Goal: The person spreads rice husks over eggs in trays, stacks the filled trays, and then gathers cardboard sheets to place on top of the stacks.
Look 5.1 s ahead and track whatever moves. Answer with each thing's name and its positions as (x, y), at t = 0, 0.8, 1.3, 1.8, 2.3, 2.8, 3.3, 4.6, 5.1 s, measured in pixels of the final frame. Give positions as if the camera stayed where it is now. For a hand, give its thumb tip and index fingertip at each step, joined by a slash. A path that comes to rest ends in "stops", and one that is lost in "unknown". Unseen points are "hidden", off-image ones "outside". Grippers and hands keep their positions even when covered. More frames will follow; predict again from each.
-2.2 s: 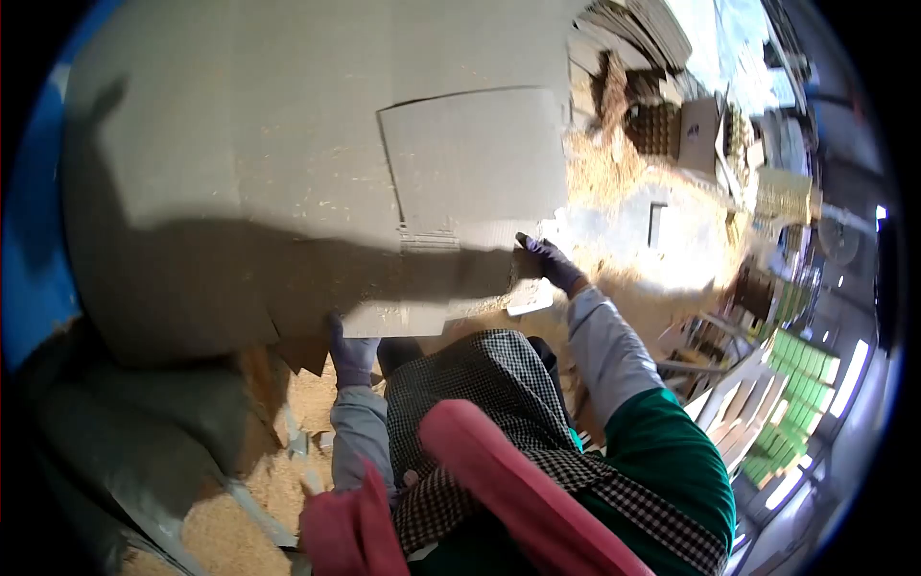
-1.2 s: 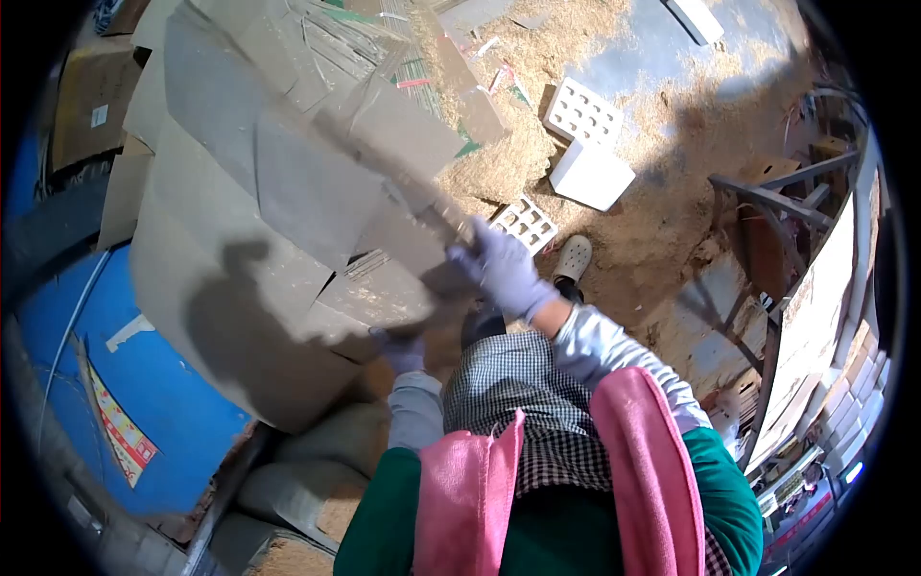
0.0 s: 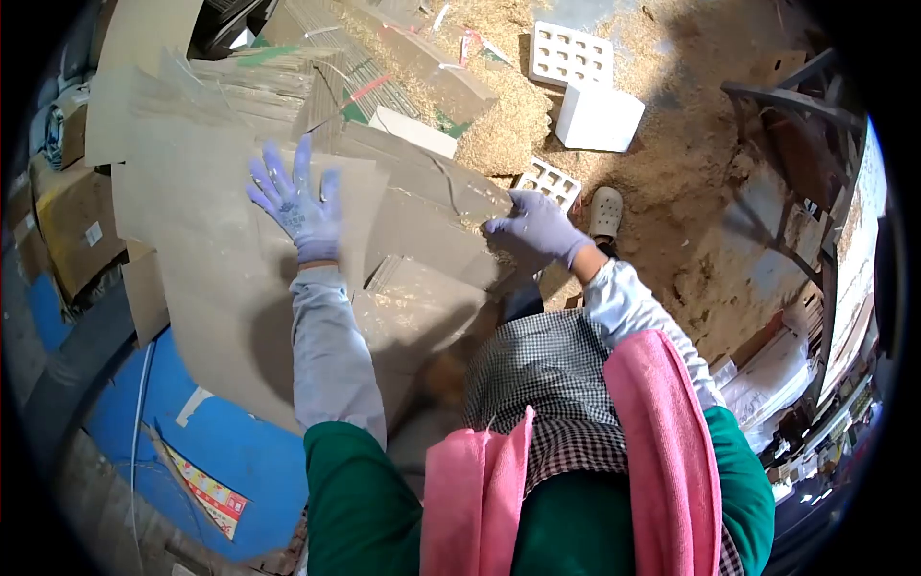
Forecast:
large flattened cardboard sheet: (237, 245) (252, 266) stops
bundle of small cardboard sheets: (439, 209) (441, 207) (415, 235) (432, 242) (459, 271) (620, 227) (633, 214) hidden hidden
left hand: (336, 168)/(306, 136) (455, 330)/(445, 327) (414, 345)/(428, 312) (415, 339)/(424, 320) (400, 331)/(417, 309) (426, 331)/(458, 309) (526, 279)/(525, 261) (819, 350)/(810, 246) unknown
right hand: (492, 221)/(503, 210) (461, 195)/(481, 178) (404, 229)/(413, 204) (441, 256)/(432, 225) (518, 300)/(510, 268) (677, 231)/(668, 221) (702, 234)/(688, 222) (839, 420)/(844, 385) unknown

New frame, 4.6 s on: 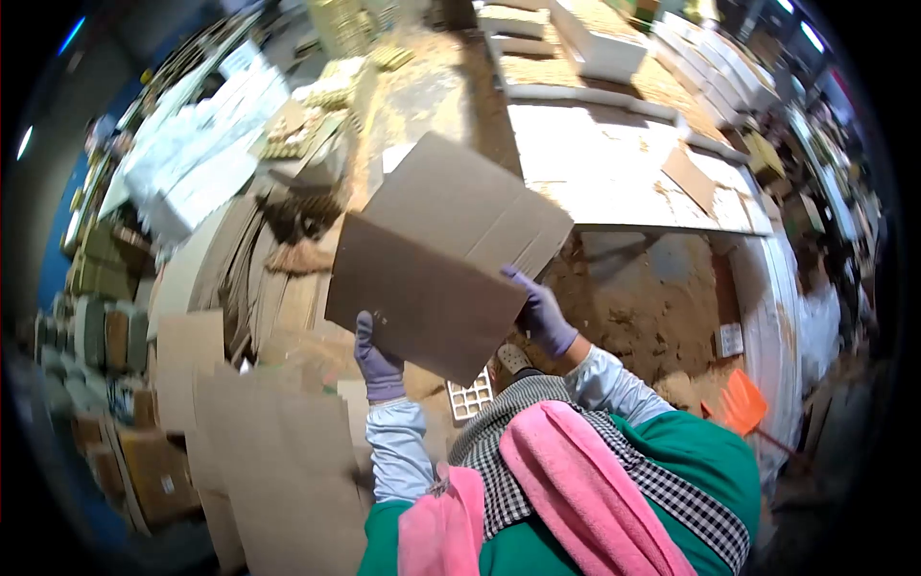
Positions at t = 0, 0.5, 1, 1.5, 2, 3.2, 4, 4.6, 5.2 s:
large flattened cardboard sheet: (281, 468) (281, 468) (281, 468) (281, 468) (281, 468) (297, 500) (294, 478) (303, 482) (323, 516)
bundle of small cardboard sheets: (446, 252) (524, 186) outside hidden hidden hidden hidden hidden hidden
thick bundle of cardboard sheets: hidden hidden hidden hidden hidden hidden (383, 500) (384, 515) (388, 527)
left hand: (359, 321)/(375, 307) (440, 220)/(448, 208) (498, 198)/(482, 195) (465, 466)/(461, 475) (386, 509)/(359, 512) (338, 492)/(314, 501) (324, 486)/(304, 479) (325, 482)/(300, 478) (364, 547)/(361, 573)
right hand: (512, 279)/(496, 275) (585, 217)/(555, 224) (680, 21)/(674, 20) (513, 286)/(510, 294) (427, 430)/(426, 419) (397, 483)/(393, 464) (394, 494)/(395, 480) (412, 522)/(404, 510) (420, 522)/(395, 515)

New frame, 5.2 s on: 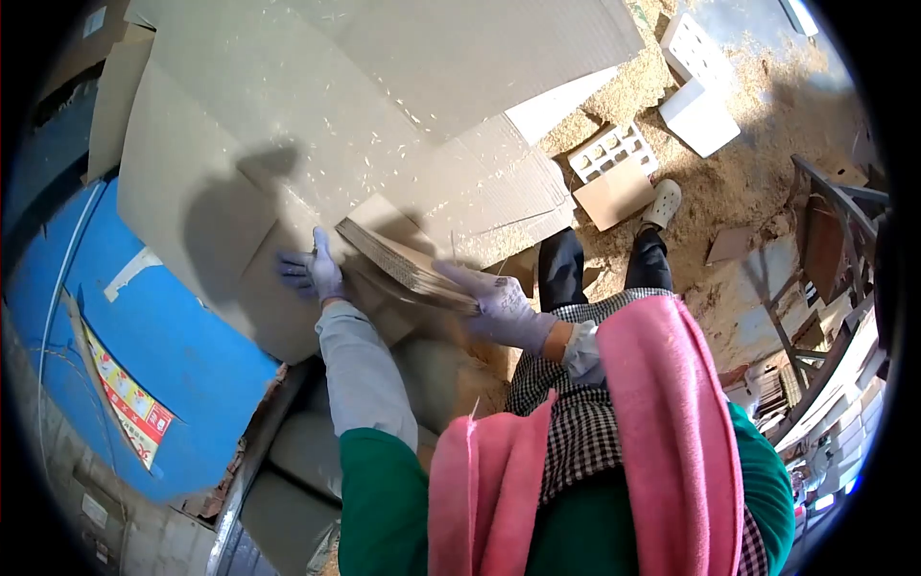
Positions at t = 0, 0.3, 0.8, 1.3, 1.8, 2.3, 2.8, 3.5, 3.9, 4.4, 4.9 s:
large flattened cardboard sheet: (295, 130) (296, 133) (285, 163) (297, 153) (305, 137) (293, 118) outside stops
thick bundle of cardboard sheets: (403, 269) (403, 274) (390, 267) (504, 221) (481, 262) (564, 243) (733, 444) hidden hidden (862, 165) (873, 354)
handful of cardboard sheets: hidden hidden hidden hidden hidden hidden hidden hidden (45, 274) (196, 155) (179, 65)
left hand: (316, 228)/(277, 257) (318, 224)/(277, 252) (325, 222)/(275, 250) (314, 226)/(272, 253) (309, 225)/(272, 253) (312, 226)/(272, 254) (639, 463)/(649, 370) unknown
right hand: (465, 310)/(441, 266) (463, 317)/(444, 276) (441, 290)/(417, 249) (545, 204)/(548, 145) (514, 283)/(528, 233) (660, 343)/(662, 280) (788, 481)/(819, 431) unknown

